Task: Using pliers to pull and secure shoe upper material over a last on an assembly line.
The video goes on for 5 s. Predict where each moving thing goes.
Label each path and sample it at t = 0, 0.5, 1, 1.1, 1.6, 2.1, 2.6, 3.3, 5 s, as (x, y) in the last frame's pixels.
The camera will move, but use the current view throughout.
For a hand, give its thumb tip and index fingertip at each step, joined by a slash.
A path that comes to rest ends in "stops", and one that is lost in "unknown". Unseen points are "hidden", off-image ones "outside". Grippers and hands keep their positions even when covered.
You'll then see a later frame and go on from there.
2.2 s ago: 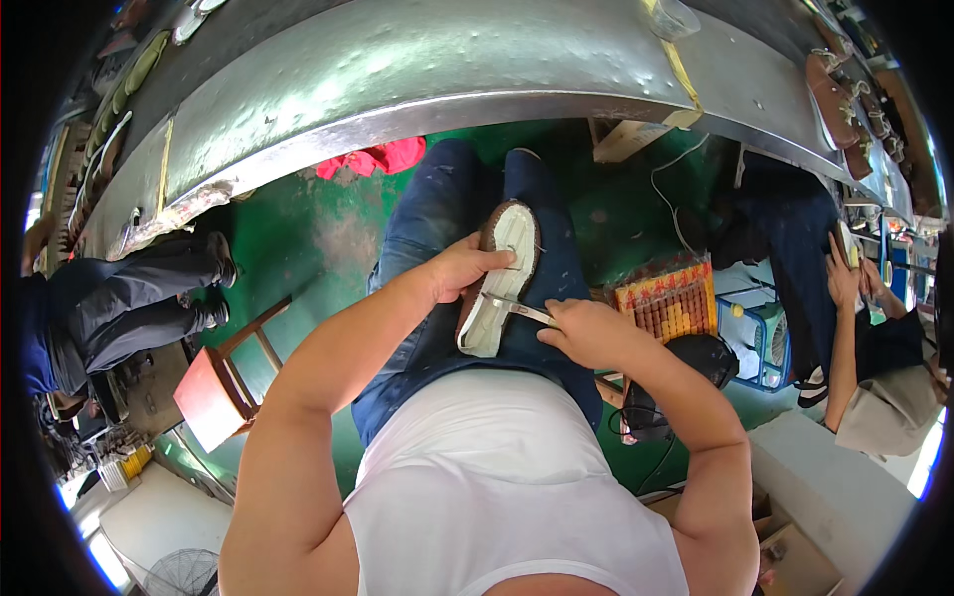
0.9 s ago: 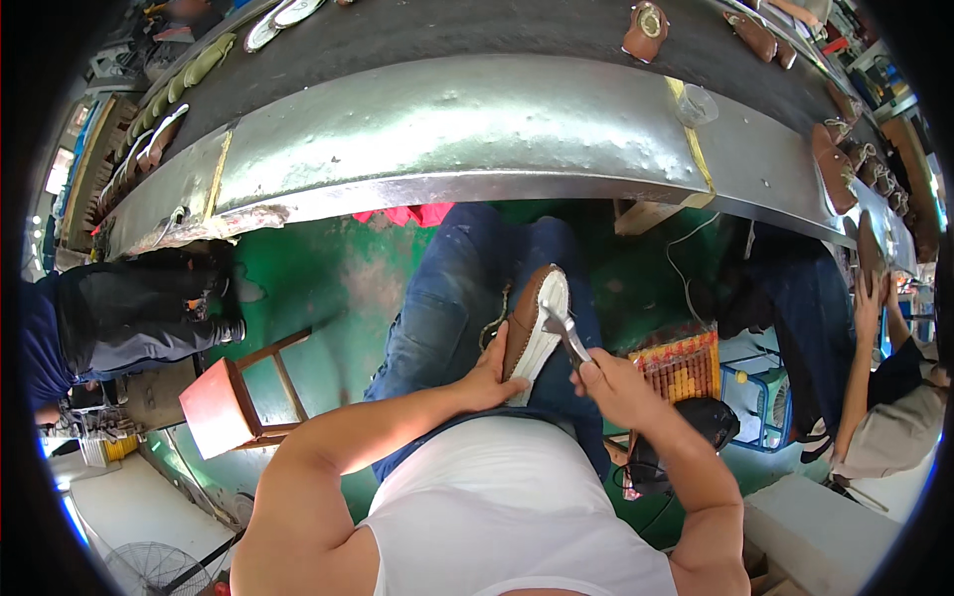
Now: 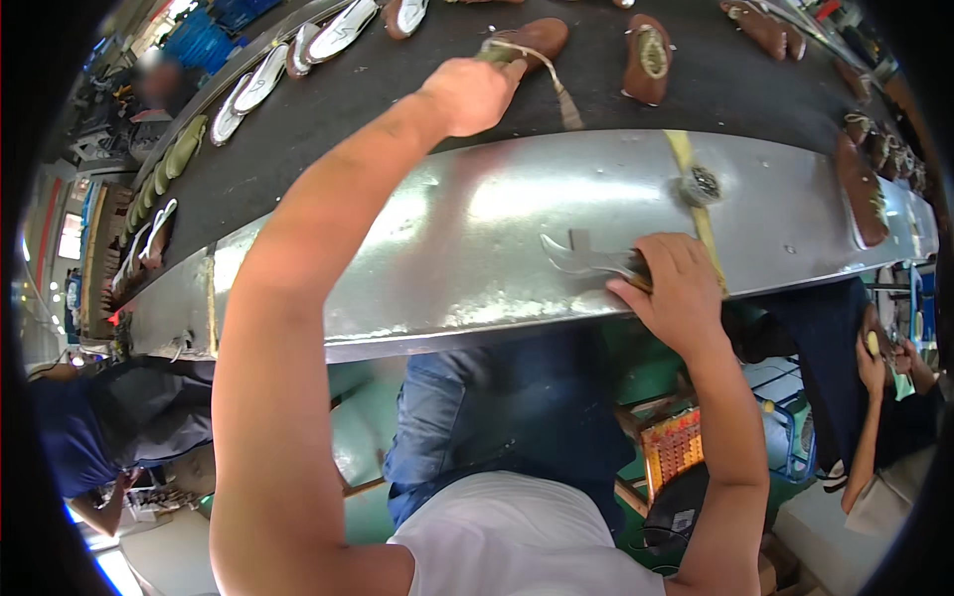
metal lasting pliers: (599, 261) (614, 289) (604, 285) (592, 275) (595, 312) (542, 392) (517, 396) (550, 435) (573, 379)
brown shoe on a last: (528, 43) (526, 70) stops
brown shoe on a last: (343, 30) (343, 30) (333, 60) (327, 97) (323, 262) (392, 390) (512, 447) (512, 442) (520, 453)
brown shoe on a last: (303, 49) (307, 43) (295, 71) (287, 104) (266, 243) (270, 259) stops
left hand: (493, 94)/(502, 74) (317, 54)/(290, 58) (311, 87)/(293, 106) (292, 129)/(273, 151) (324, 280)/(281, 223) (393, 324)/(376, 256) (507, 423)/(513, 370) (498, 406)/(502, 366) (513, 466)/(496, 403)
right hand: (618, 283)/(642, 246) (628, 309)/(653, 269) (619, 298)/(644, 258) (616, 288)/(637, 249) (602, 345)/(631, 310) (530, 437)/(540, 414) (537, 419)/(535, 391) (544, 462)/(542, 454) (547, 417)/(554, 407)

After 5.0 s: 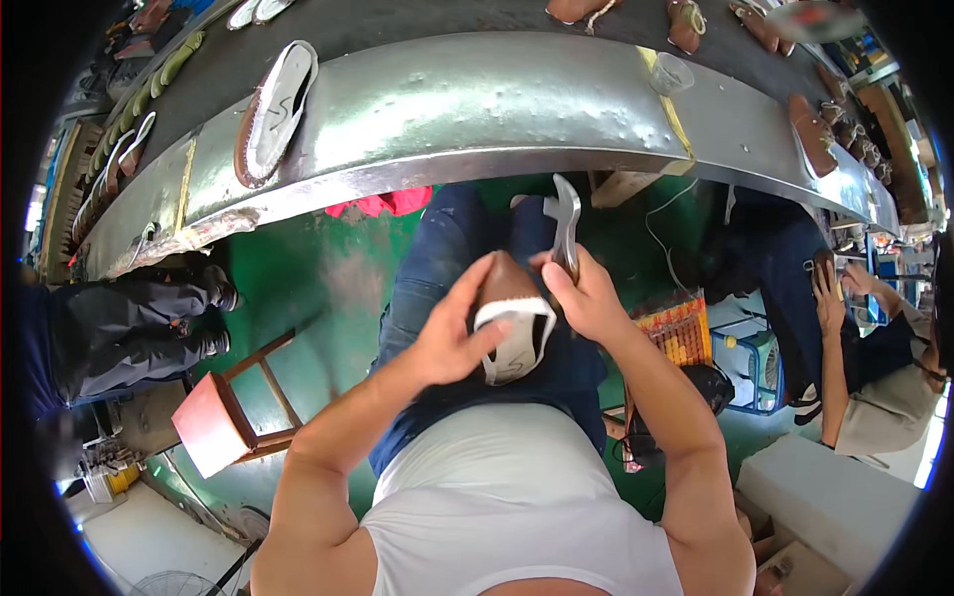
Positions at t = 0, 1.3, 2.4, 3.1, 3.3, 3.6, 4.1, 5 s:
metal lasting pliers: (566, 231) (569, 246) (535, 335) (538, 312) (551, 316) (548, 268) (536, 324) (539, 328)
left hand: (506, 327)/(489, 258) (518, 319)/(493, 277) (489, 318)/(498, 305) (488, 317)/(483, 289) (504, 334)/(508, 295) (511, 334)/(520, 297) (501, 368)/(482, 308) (491, 315)/(490, 307)
right hand: (543, 267)/(546, 267) (533, 264)/(542, 272) (580, 358)/(570, 340) (569, 331)/(565, 310) (579, 335)/(577, 319) (558, 303)/(563, 302) (551, 345)/(562, 352) (561, 359)/(561, 338)

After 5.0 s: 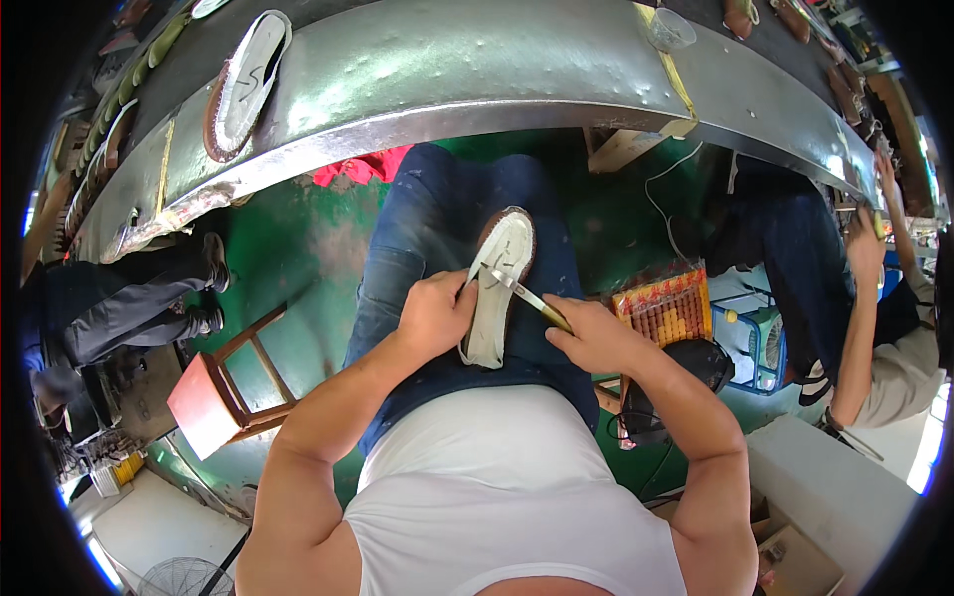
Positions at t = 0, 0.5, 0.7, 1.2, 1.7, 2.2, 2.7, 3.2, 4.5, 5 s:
metal lasting pliers: (526, 297) (508, 293) (512, 296) (565, 268) (550, 266) (539, 330) (542, 295) (570, 280) (531, 281) (505, 278)
brown shoe on a last: (496, 286) (486, 286) (485, 283) (493, 285) (491, 288) (502, 289) (503, 280) (448, 236) outside outside
brown shoe on a last: (246, 85) (246, 85) (246, 85) (246, 85) (246, 85) (246, 85) (246, 85) (246, 85) (457, 280) (463, 287)
left hand: (475, 283)/(475, 275) (463, 259)/(489, 254) (476, 254)/(487, 242) (499, 259)/(497, 248) (505, 269)/(501, 253) (510, 283)/(503, 256) (499, 322)/(468, 265) (430, 290)/(433, 222) (455, 252)/(434, 196) (449, 247)/(450, 210)
right hand: (550, 330)/(550, 308) (521, 323)/(535, 319) (512, 324)/(510, 330) (593, 300)/(592, 305) (559, 290)/(572, 306) (561, 350)/(569, 344) (565, 323)/(573, 336) (574, 302)/(567, 315) (543, 323)/(543, 313) (509, 313)/(508, 317)

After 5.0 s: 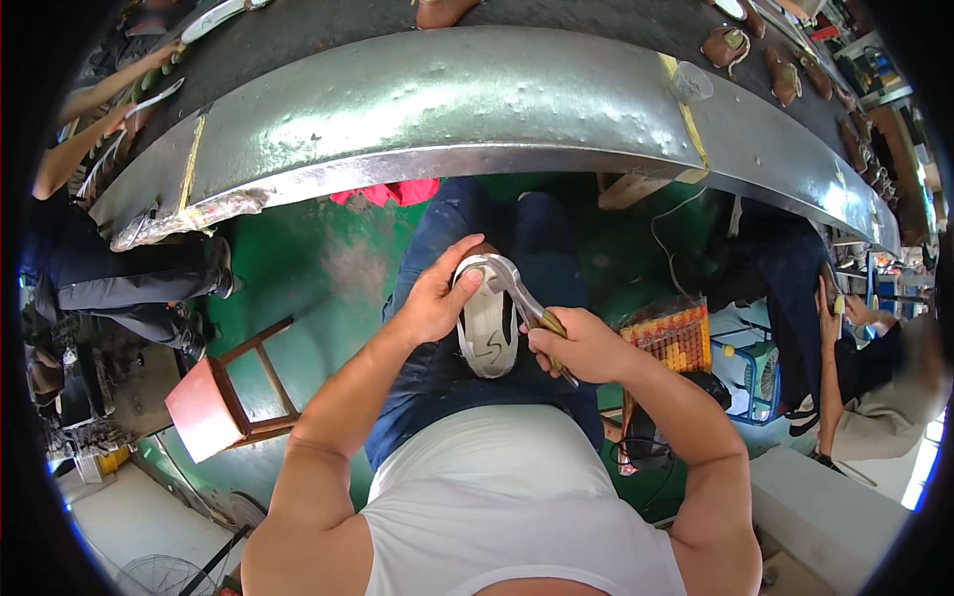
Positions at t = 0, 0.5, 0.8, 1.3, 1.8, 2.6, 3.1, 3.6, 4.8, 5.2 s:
metal lasting pliers: (529, 307) (514, 301) (520, 255) (530, 280) (556, 322) (528, 315) (541, 287) (568, 249) (573, 309) (552, 316)
brown shoe on a last: (487, 313) (484, 310) (488, 310) (494, 300) (519, 300) (517, 303) (521, 295) (520, 294) (515, 304) (516, 303)
left hand: (480, 275)/(482, 240) (468, 265)/(473, 238) (475, 268)/(478, 233) (472, 317)/(470, 277) (505, 341)/(498, 282) (480, 286)/(508, 282) (490, 286)/(489, 267) (513, 304)/(512, 263) (516, 308)/(505, 260) (503, 293)/(501, 285)
right hand: (532, 340)/(529, 344) (534, 334)/(536, 312) (524, 303)/(526, 285) (504, 322)/(531, 299) (571, 352)/(577, 340) (559, 335)/(564, 325) (566, 311)/(568, 291) (578, 281)/(591, 289) (583, 345)/(582, 336) (565, 350)/(567, 342)

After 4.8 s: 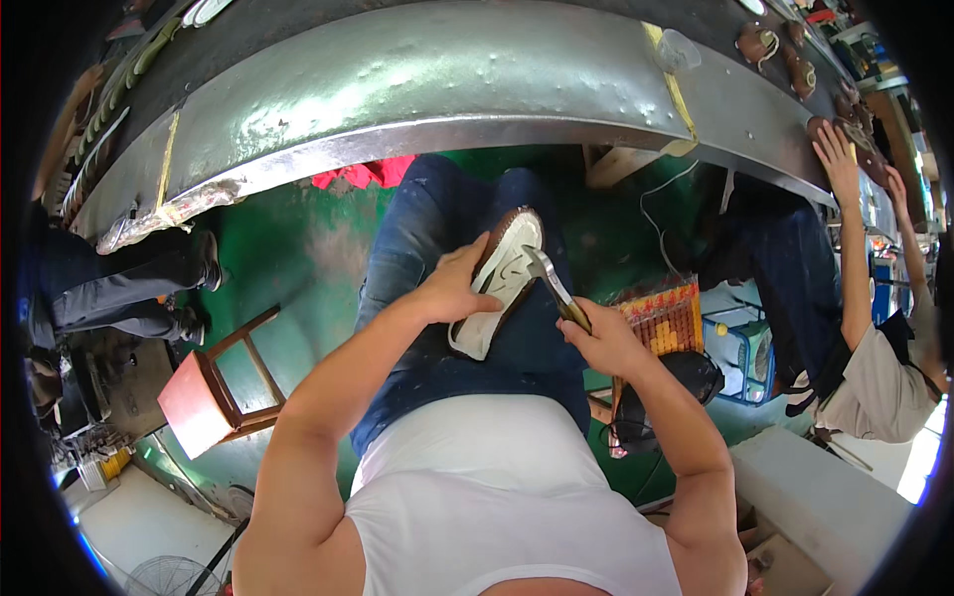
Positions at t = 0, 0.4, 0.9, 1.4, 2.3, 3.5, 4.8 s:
metal lasting pliers: (556, 288) (533, 296) (517, 278) (524, 305) (541, 297) (534, 279) (562, 301)
brown shoe on a last: (496, 283) (496, 282) (490, 281) (491, 285) (491, 285) (507, 280) (470, 170)
left hand: (496, 287)/(484, 238) (482, 272)/(480, 264) (471, 248)/(495, 249) (495, 251)/(496, 246) (509, 263)/(504, 252) (505, 295)/(478, 244) (417, 186)/(487, 193)
right hand: (567, 325)/(566, 316) (548, 331)/(550, 323) (530, 300)/(544, 302) (517, 315)/(510, 324) (560, 325)/(571, 324) (545, 301)/(555, 306) (563, 310)/(559, 329)

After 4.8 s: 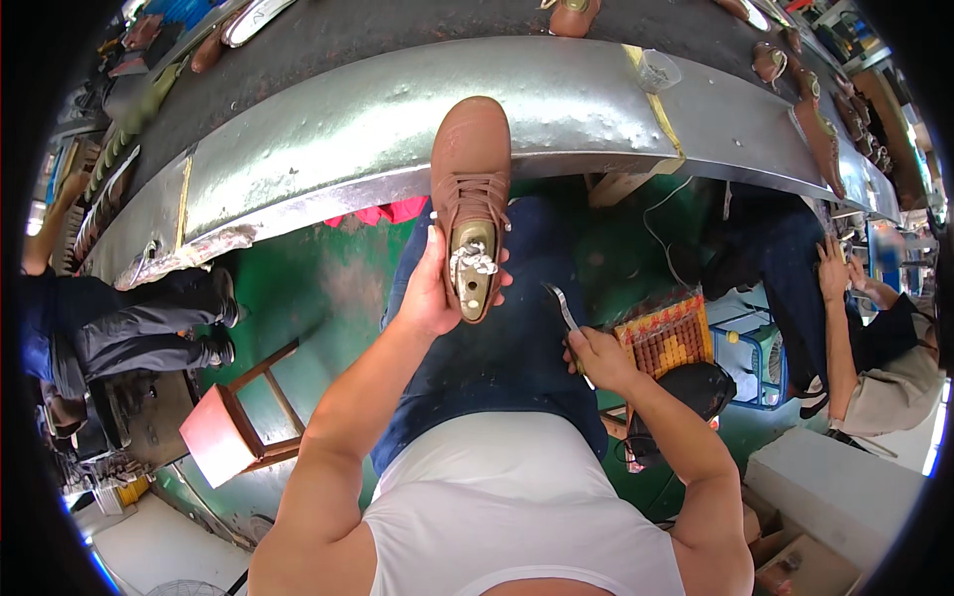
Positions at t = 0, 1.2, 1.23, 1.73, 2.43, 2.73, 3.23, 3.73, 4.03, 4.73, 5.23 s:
metal lasting pliers: (569, 323) (575, 307) (577, 312) (599, 339) (553, 307) (552, 301) (548, 342) (609, 303) (605, 285) (515, 318) (535, 294)
brown shoe on a last: (471, 206) (554, 11) stops
brown shoe on a last: hidden outside outside outside (335, 80) (380, 214) (448, 271) (497, 305) (504, 315) (481, 307) (476, 308)
left hand: (423, 225)/(489, 226) outside/(326, 1) outside/(316, 6) outside (277, 98)/(345, 86) (337, 229)/(412, 239) (353, 276)/(430, 284) (476, 322)/(462, 296) (544, 280)/(521, 250) (462, 261)/(468, 234) (453, 255)/(459, 236)
right hand: (571, 331)/(569, 350) (562, 279)/(554, 306) (565, 281)/(557, 306) (557, 291)/(551, 316) (561, 338)/(562, 338) (577, 349)/(559, 334) (583, 382)/(563, 382) (616, 329)/(607, 331) (596, 314)/(592, 312) (513, 356)/(510, 355) (540, 328)/(534, 327)

